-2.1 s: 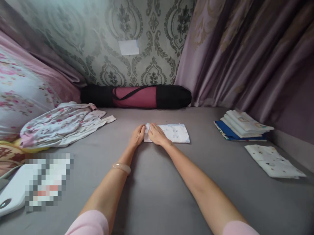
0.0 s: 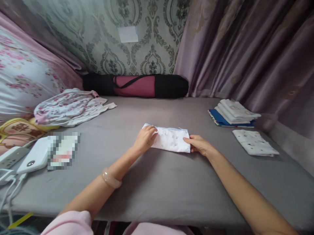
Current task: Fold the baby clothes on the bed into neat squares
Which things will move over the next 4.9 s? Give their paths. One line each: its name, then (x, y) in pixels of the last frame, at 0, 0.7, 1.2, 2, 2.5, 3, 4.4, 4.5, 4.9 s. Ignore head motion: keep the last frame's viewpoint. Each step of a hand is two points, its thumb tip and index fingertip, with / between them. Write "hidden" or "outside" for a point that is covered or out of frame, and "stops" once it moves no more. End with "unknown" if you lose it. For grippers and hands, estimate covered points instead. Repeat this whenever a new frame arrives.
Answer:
small white baby garment with blue trim: (167, 138) (163, 136) (156, 135) (150, 135) (148, 136) (149, 137) (152, 136) stops
left hand: (157, 134)/(158, 132) (164, 140)/(165, 131) (156, 138)/(160, 134) (142, 134)/(142, 138) (142, 134)/(141, 134) (138, 132)/(139, 132) (147, 135)/(142, 137) (147, 135)/(142, 137) (149, 134)/(144, 134)
right hand: (183, 139)/(183, 141) (178, 131)/(176, 127) (153, 125)/(154, 123) (146, 131)/(144, 130) (149, 128)/(146, 122) (149, 129)/(145, 125) (173, 122)/(168, 122) stops

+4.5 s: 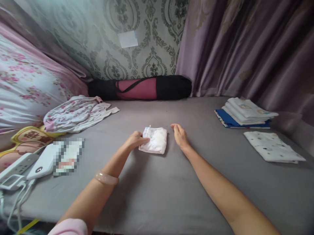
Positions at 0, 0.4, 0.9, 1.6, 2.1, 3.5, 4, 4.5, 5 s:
small white baby garment with blue trim: (154, 140) (154, 140) (138, 123) (155, 135) (148, 135) (153, 135) stops
left hand: (149, 140)/(143, 143) (150, 139)/(145, 139) (141, 119)/(135, 115) (156, 122)/(156, 120) (168, 132)/(163, 123) (149, 134)/(147, 127) (167, 136)/(163, 127) (147, 125)/(143, 121) (152, 130)/(150, 130)
right hand: (176, 125)/(170, 126) (178, 125)/(172, 125) (178, 125)/(172, 126) (177, 126)/(172, 127) (177, 126)/(172, 127) (175, 127)/(170, 128) (175, 127)/(170, 128) (173, 129)/(169, 129) (170, 131)/(166, 131)

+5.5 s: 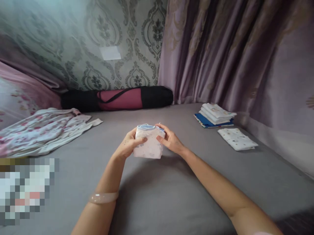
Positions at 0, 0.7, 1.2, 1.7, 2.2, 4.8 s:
small white baby garment with blue trim: (149, 141) (185, 153) (251, 137) (241, 133) (241, 135) hidden
left hand: (147, 139)/(148, 129) (166, 148)/(164, 139) (147, 140)/(146, 136) (148, 141)/(148, 137) (148, 141)/(148, 138) unknown
right hand: (156, 137)/(156, 126) (182, 145)/(182, 140) (247, 128)/(246, 125) (236, 125)/(234, 125) (237, 130)/(232, 124) (171, 147)/(171, 139)

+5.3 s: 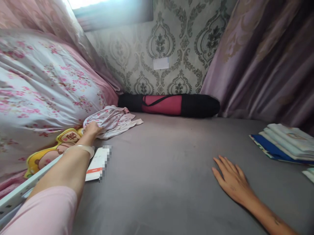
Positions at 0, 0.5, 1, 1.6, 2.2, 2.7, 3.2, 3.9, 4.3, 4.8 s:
pink heart-print long-sleeve baby shirt: (106, 119) (128, 104) (175, 123) (203, 127) (201, 159) (198, 171) (200, 169) (214, 156) (234, 125) (229, 128)
left hand: (104, 129)/(99, 128) (122, 83)/(120, 86) (172, 73)/(168, 70) (204, 96)/(210, 80) (173, 127)/(168, 129) (177, 144)/(172, 148) (179, 146)/(175, 148) (187, 129)/(180, 133) (202, 86)/(194, 92) (200, 86)/(193, 88)
right hand: (214, 169)/(214, 159) (214, 169)/(214, 159) (215, 165)/(210, 156) (186, 135)/(194, 135) (228, 142)/(224, 135) (216, 153)/(209, 153) (219, 149)/(215, 148) (244, 130)/(237, 136) (278, 86)/(257, 89) (272, 81)/(259, 90)

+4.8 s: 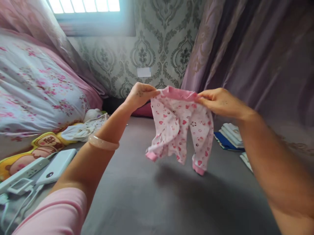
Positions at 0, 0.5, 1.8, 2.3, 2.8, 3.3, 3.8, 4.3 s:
pink heart-print long-sleeve baby shirt: (179, 124) (171, 128) (178, 153) (166, 179) (164, 167) (163, 161) stops
left hand: (161, 97)/(158, 97) (161, 100)/(158, 101) (140, 95)/(134, 98) (153, 140)/(152, 141) (154, 133)/(151, 134) (156, 131)/(155, 130) (162, 138)/(161, 133) (174, 136)/(177, 136)

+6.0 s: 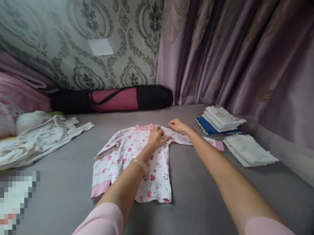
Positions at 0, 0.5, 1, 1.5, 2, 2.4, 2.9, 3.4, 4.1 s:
left hand: (171, 138)/(164, 136) (172, 138)/(164, 136) (172, 139)/(168, 131) stops
right hand: (170, 126)/(168, 129) (164, 125)/(164, 126) (168, 125)/(172, 130) (173, 125)/(174, 127) (182, 129)/(184, 131) (183, 129)/(186, 131) (206, 133)/(207, 133) (209, 133)/(211, 134) (171, 139)/(170, 133)

